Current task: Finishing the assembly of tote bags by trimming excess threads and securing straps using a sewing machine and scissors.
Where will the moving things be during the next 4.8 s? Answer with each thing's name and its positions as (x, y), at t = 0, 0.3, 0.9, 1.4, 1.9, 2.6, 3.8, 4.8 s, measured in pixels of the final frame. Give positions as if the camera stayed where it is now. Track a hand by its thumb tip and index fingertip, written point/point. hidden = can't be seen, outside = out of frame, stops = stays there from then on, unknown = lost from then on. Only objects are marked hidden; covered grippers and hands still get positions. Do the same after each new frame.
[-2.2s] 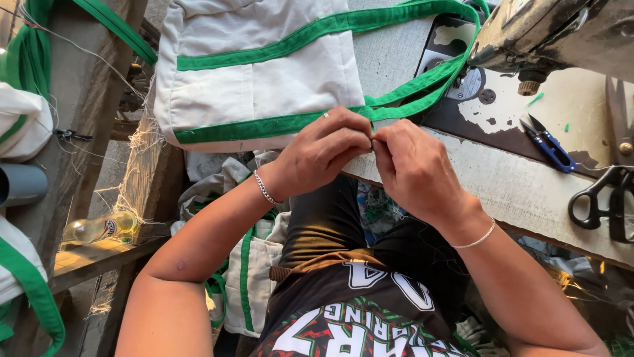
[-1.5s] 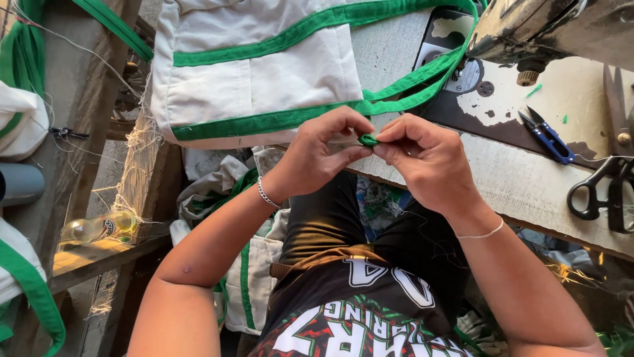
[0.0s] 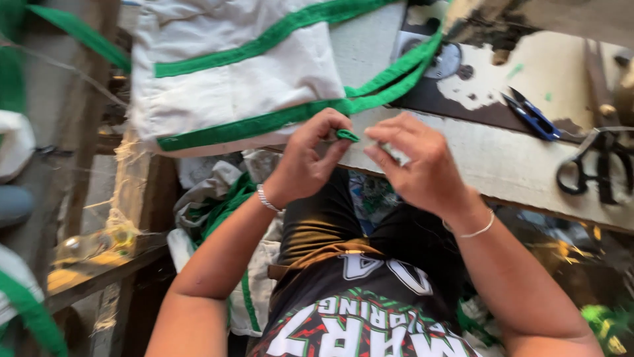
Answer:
small green fabric strap: (347, 135) (347, 137) (348, 140) (341, 137) (338, 132) (340, 136) (343, 120) (367, 151)
blue-handled thread snips: (532, 115) (514, 100) (358, 140) (353, 136) (373, 133) (350, 135) (388, 119) (403, 158)
left hand: (350, 139)/(352, 133) (350, 141)/(352, 138) (349, 143)/(350, 140) (348, 139)/(348, 141) (343, 134)/(346, 134) (348, 139)/(346, 143) (347, 123)/(350, 121) (366, 152)/(379, 149)
right hand: (366, 144)/(362, 134) (513, 112)/(521, 97) (371, 140)/(367, 132) (359, 139)/(359, 133) (362, 136)/(364, 126) (357, 136)/(357, 134) (354, 130)/(361, 114) (385, 136)/(376, 137)

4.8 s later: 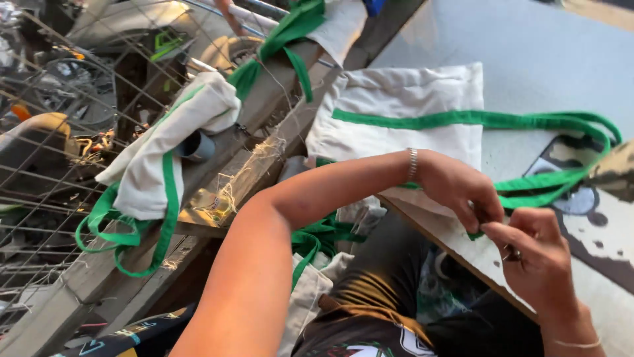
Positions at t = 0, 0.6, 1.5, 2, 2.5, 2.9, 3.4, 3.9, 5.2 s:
small green fabric strap: (475, 233) (515, 226) (515, 226) (489, 226) (477, 243) (482, 246) (490, 243) stops
blue-handled thread snips: (512, 253) (558, 260) (539, 256) (529, 254) (531, 279) (504, 271) (496, 273) (513, 274) (505, 278)
left hand: (475, 234)/(488, 237) (512, 234)/(519, 214) (514, 227)/(517, 223) (499, 244)/(510, 223) (464, 245)/(474, 235) (474, 245)/(479, 240) (487, 247)/(491, 246) (484, 251)/(486, 240) (488, 253)/(486, 245)
right hand: (495, 231)/(488, 227) (517, 241)/(533, 229) (526, 231)/(522, 225) (495, 237)/(495, 232) (506, 251)/(513, 252) (482, 249)/(484, 247) (489, 249)/(489, 251) (500, 248)/(497, 250) (501, 253)/(500, 253)

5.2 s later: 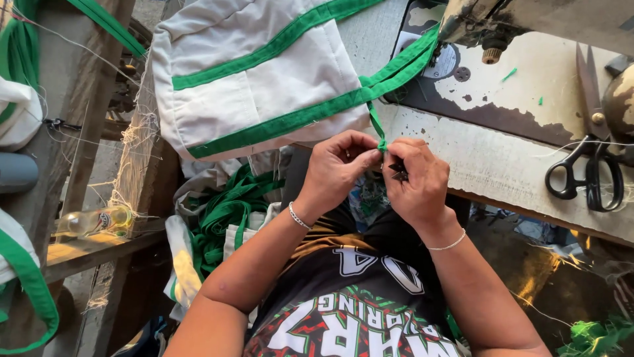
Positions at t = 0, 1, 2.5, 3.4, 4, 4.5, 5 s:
small green fabric strap: (381, 145) (379, 144) (381, 147) (379, 149) (386, 149) (396, 147) (392, 135)
blue-handled thread snips: (399, 171) (416, 160) (412, 153) (406, 158) (401, 172) (433, 156) (434, 168)
left hand: (380, 152)/(378, 144) (371, 148)/(377, 155) (370, 149)/(374, 141) (372, 153)/(374, 141) (375, 148)/(386, 133) (394, 141)/(401, 138) (387, 133)/(387, 117)
right hand: (389, 147)/(388, 148) (384, 154)/(383, 153) (389, 151)/(384, 151) (396, 150)/(383, 153) (381, 155)/(391, 142) (405, 151)/(406, 144) (398, 148)/(412, 146)

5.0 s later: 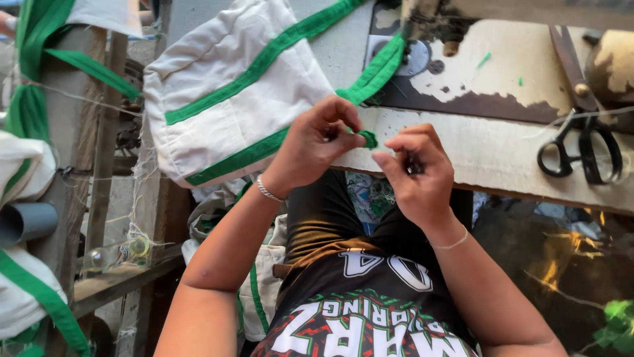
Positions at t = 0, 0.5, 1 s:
small green fabric strap: (368, 139) (386, 134) (370, 141)
blue-handled thread snips: (413, 165) (420, 143) (399, 162)
left hand: (363, 137)/(360, 122) (375, 139)/(377, 137) (365, 144)/(365, 136)
right hand: (376, 150)/(389, 146) (384, 137)/(391, 135) (370, 150)/(378, 140)

